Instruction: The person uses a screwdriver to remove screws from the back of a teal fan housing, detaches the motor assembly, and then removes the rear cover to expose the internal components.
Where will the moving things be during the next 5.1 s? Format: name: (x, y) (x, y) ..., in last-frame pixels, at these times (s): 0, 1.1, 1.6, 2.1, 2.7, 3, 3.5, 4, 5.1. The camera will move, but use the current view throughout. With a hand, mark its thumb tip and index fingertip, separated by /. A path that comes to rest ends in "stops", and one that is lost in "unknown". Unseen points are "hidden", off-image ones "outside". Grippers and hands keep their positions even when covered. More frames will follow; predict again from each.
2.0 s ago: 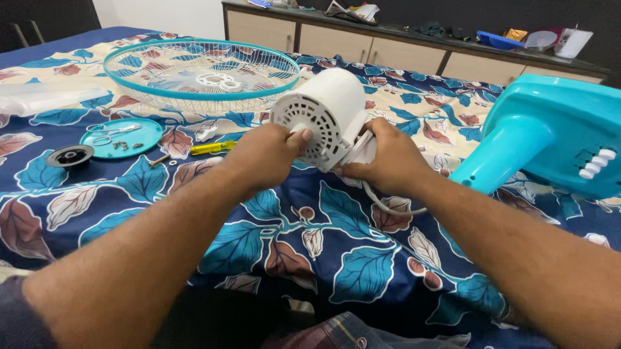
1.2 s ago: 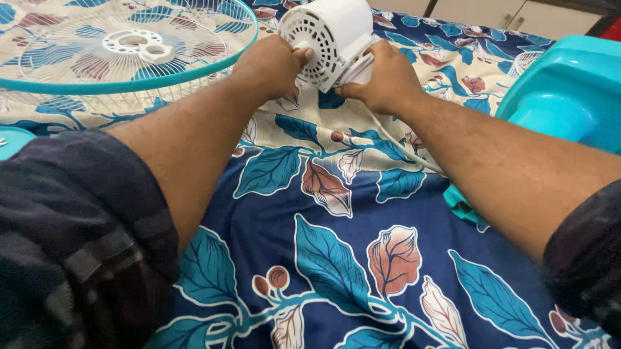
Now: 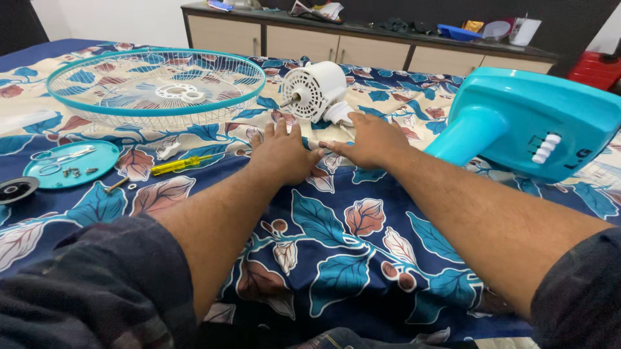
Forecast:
teal fan base with black bottom cover: (529, 124) (529, 124) (529, 124) (524, 145) (536, 151) (504, 137) (444, 150) (429, 165) (396, 157)
left hand: (323, 153)/(293, 122) (283, 224)/(266, 193) (364, 217)/(344, 192) (425, 211)/(390, 187) (413, 152)/(383, 108) (446, 137)/(450, 132) (408, 160)/(396, 116) (351, 167)/(380, 127) (322, 232)/(303, 193)
right hand: (331, 148)/(354, 114) (332, 247)/(326, 205) (454, 190)/(462, 180) (533, 182)/(572, 165) (522, 160)/(569, 162) (460, 145)/(502, 150) (407, 180)/(414, 141) (463, 172)/(454, 146) (395, 207)/(453, 173)

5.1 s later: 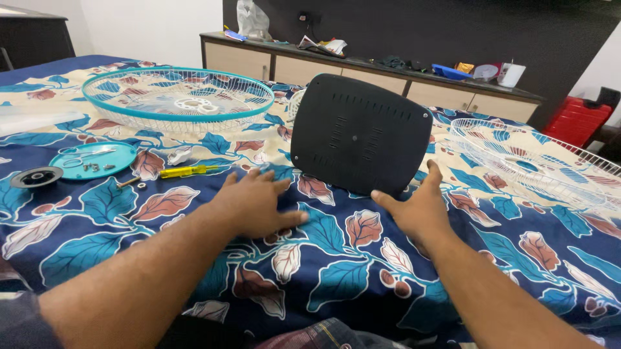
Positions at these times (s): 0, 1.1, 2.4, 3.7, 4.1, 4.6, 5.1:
teal fan base with black bottom cover: (359, 137) (359, 137) (359, 137) (387, 144) stops
yellow screwdriver: (186, 172) hidden (287, 178) (323, 191) (321, 197) (323, 195) (335, 189)
small silver screw: (295, 157) (295, 157) (295, 157) (295, 157) (295, 157) (319, 166) (321, 166)
left hand: (302, 221)/(285, 181) (206, 177)/(213, 171) (296, 158)/(285, 147) (317, 166)/(319, 155) (317, 165)/(324, 162) stops
right hand: (376, 196)/(435, 162) (389, 183)/(433, 167) (297, 195)/(304, 180) (323, 178)/(315, 184) (317, 182)/(314, 194) (320, 183)/(313, 191) (331, 172)/(322, 184)

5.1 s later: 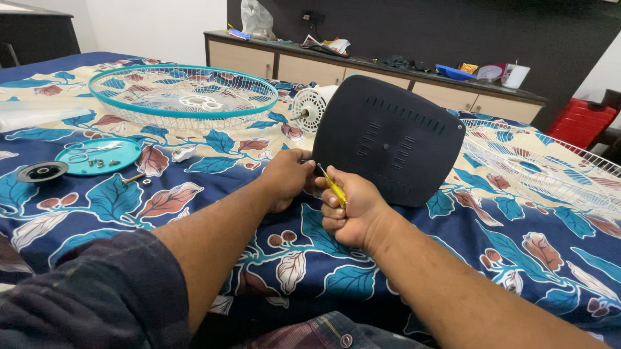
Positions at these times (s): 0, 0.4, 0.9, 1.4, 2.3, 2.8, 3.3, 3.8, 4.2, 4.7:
yellow screwdriver: (334, 187) (334, 191) (325, 185) (339, 186) (330, 190) (337, 191) (333, 176) (323, 188) (313, 191) (309, 185)
left hand: (314, 161)/(320, 160) (315, 164)/(323, 164) (316, 167)/(326, 166) (320, 171)/(332, 168) (315, 168)/(326, 170) (319, 177)/(333, 167) (316, 169)/(332, 164) (316, 163)/(325, 164) (315, 162)/(317, 164) (307, 158)/(311, 164)
right hand: (329, 170)/(320, 183) (324, 176)/(319, 188) (323, 167)/(316, 179) (325, 165)/(325, 176) (320, 169)/(319, 185) (322, 171)/(322, 186) (319, 182)/(326, 202) (323, 172)/(312, 178) (314, 174)/(306, 183) (316, 183)/(301, 185)

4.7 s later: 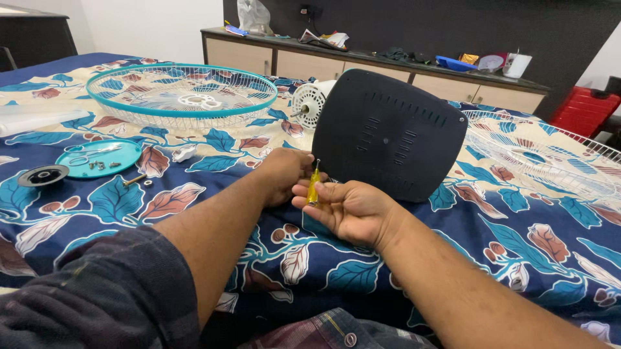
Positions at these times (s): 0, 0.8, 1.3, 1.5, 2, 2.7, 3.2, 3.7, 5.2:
left hand: (310, 157)/(315, 164) (319, 167)/(318, 168) stops

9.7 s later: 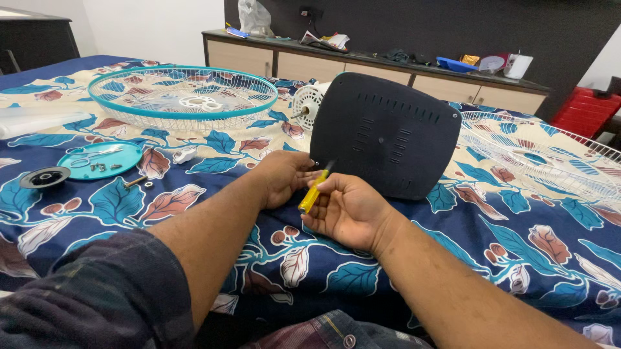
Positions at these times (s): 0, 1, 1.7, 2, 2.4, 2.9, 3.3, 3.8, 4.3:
yellow screwdriver: (313, 192) (451, 163) (449, 162) (450, 163) (448, 163) (448, 164) (448, 162) (447, 162) (444, 166)
left hand: (311, 160)/(316, 162) (317, 165)/(307, 165) (314, 159)/(303, 171) (307, 157)/(305, 176) (214, 145)/(206, 154) (180, 164)/(166, 165) (199, 175)/(165, 174) (200, 172)/(166, 167) (324, 174)/(298, 160)
right hand: (320, 183)/(309, 188) (440, 149)/(432, 170) (440, 150)/(430, 177) (439, 149)/(430, 176) stops

